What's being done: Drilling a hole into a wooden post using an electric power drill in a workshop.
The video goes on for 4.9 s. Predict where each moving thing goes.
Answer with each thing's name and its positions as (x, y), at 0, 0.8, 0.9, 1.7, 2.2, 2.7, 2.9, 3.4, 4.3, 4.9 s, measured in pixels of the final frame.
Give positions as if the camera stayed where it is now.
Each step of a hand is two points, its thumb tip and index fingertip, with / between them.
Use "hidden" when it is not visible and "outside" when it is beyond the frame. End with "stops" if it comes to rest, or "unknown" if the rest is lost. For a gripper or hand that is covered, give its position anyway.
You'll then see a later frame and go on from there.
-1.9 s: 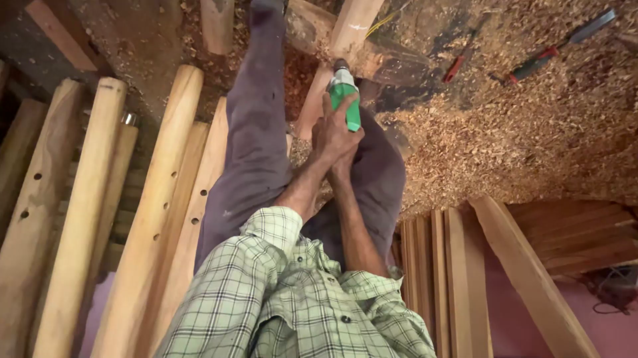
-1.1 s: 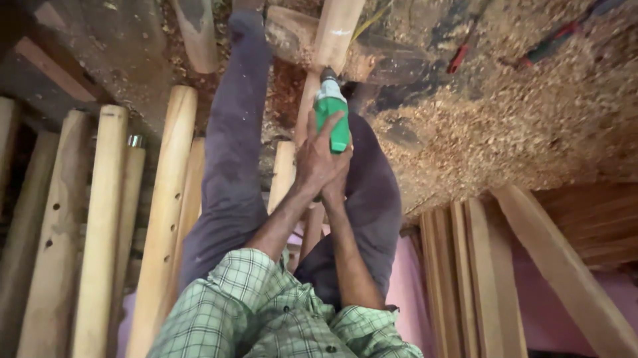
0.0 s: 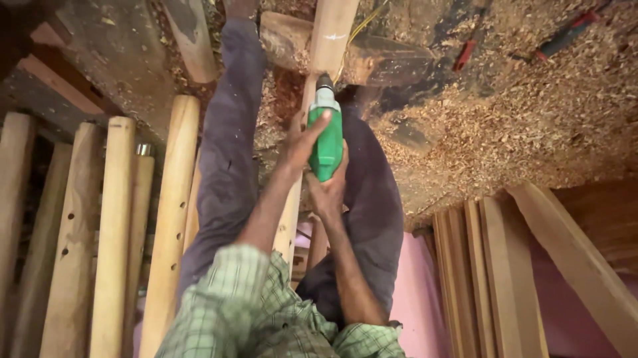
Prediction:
green electric power drill: (325, 122) (325, 133) (327, 131) (330, 131) (330, 131) (332, 129) (333, 129) (335, 126) (334, 136) (339, 141)
left hand: (326, 117)/(303, 111) (333, 128)/(336, 127) (336, 128)/(337, 133) (339, 127)/(340, 128) (338, 129)/(339, 130) (340, 126)/(341, 126) (341, 126)/(341, 128) (342, 123)/(342, 122) (344, 136)/(348, 142) (346, 136)/(350, 139)
right hand: (309, 171)/(342, 140) (308, 178)/(347, 149) (309, 178)/(345, 149) (315, 179)/(348, 149) (313, 179)/(348, 151) (312, 176)/(349, 148) (316, 178)/(350, 148) (316, 173)/(352, 149) (316, 183)/(340, 159) (324, 188)/(356, 160)

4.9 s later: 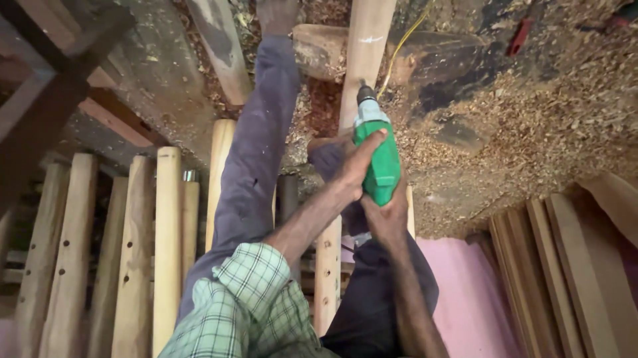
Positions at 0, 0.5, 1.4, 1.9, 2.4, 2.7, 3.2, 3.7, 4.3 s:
green electric power drill: (375, 140) (408, 154) (384, 141) (382, 136) (380, 135) stops
left hand: (382, 135)/(387, 138) (427, 162)/(417, 157) (399, 146)/(383, 127) (395, 140)/(371, 124) (392, 139)/(358, 127) (393, 135)/(369, 123) (392, 135)/(363, 128) (392, 134)/(364, 123) (392, 135)/(356, 125)
right hand: (361, 194)/(396, 160) (385, 220)/(402, 195) (367, 212)/(403, 174) (365, 208)/(401, 172) (361, 203)/(401, 169) (363, 204)/(401, 168) (363, 203)/(398, 166) (364, 205)/(396, 170) (363, 201)/(392, 166)

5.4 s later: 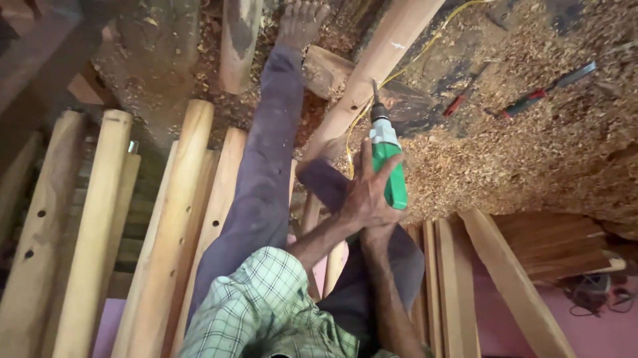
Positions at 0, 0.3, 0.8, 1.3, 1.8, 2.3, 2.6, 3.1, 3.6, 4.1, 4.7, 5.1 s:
green electric power drill: (387, 153) (385, 148) (380, 150) (385, 174) (379, 161) (371, 150) (385, 155) (389, 161) (396, 150) (395, 147) (388, 137) (388, 134)
left hand: (407, 209)/(401, 154) (403, 206)/(400, 147) (391, 183)/(373, 123) (273, 135)/(271, 124) (402, 216)/(374, 155) (385, 188)/(368, 140) (393, 186)/(377, 138) (397, 189)/(379, 144) (405, 185)/(387, 135) (398, 189)/(398, 140) (399, 179)/(387, 129) (399, 172)/(387, 123)
right hand: (376, 193)/(387, 176) (366, 191)/(380, 178) (365, 180)/(382, 167) (368, 192)/(387, 166) (356, 180)/(379, 166) (345, 174)/(362, 165) (357, 181)/(392, 167) (364, 191)/(397, 171) (377, 177)/(388, 164) (364, 173)/(379, 164) (357, 172)/(376, 164) (353, 168)/(377, 158)

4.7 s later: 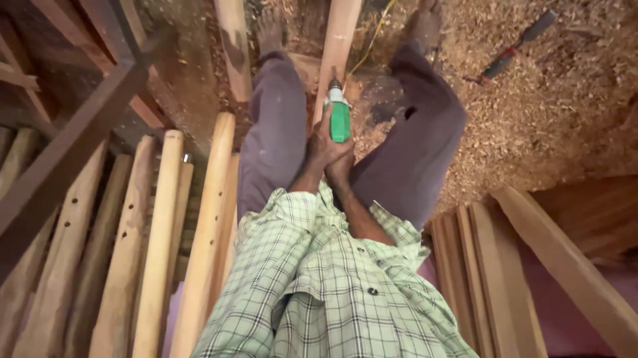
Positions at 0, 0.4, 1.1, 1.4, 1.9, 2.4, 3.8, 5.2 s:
right hand: (325, 143)/(341, 137) (322, 141)/(341, 133) (324, 135)/(335, 131) (325, 139)/(336, 133) (322, 140)/(334, 134) (328, 137)/(335, 129) (325, 137)/(338, 127) (328, 135)/(341, 124)

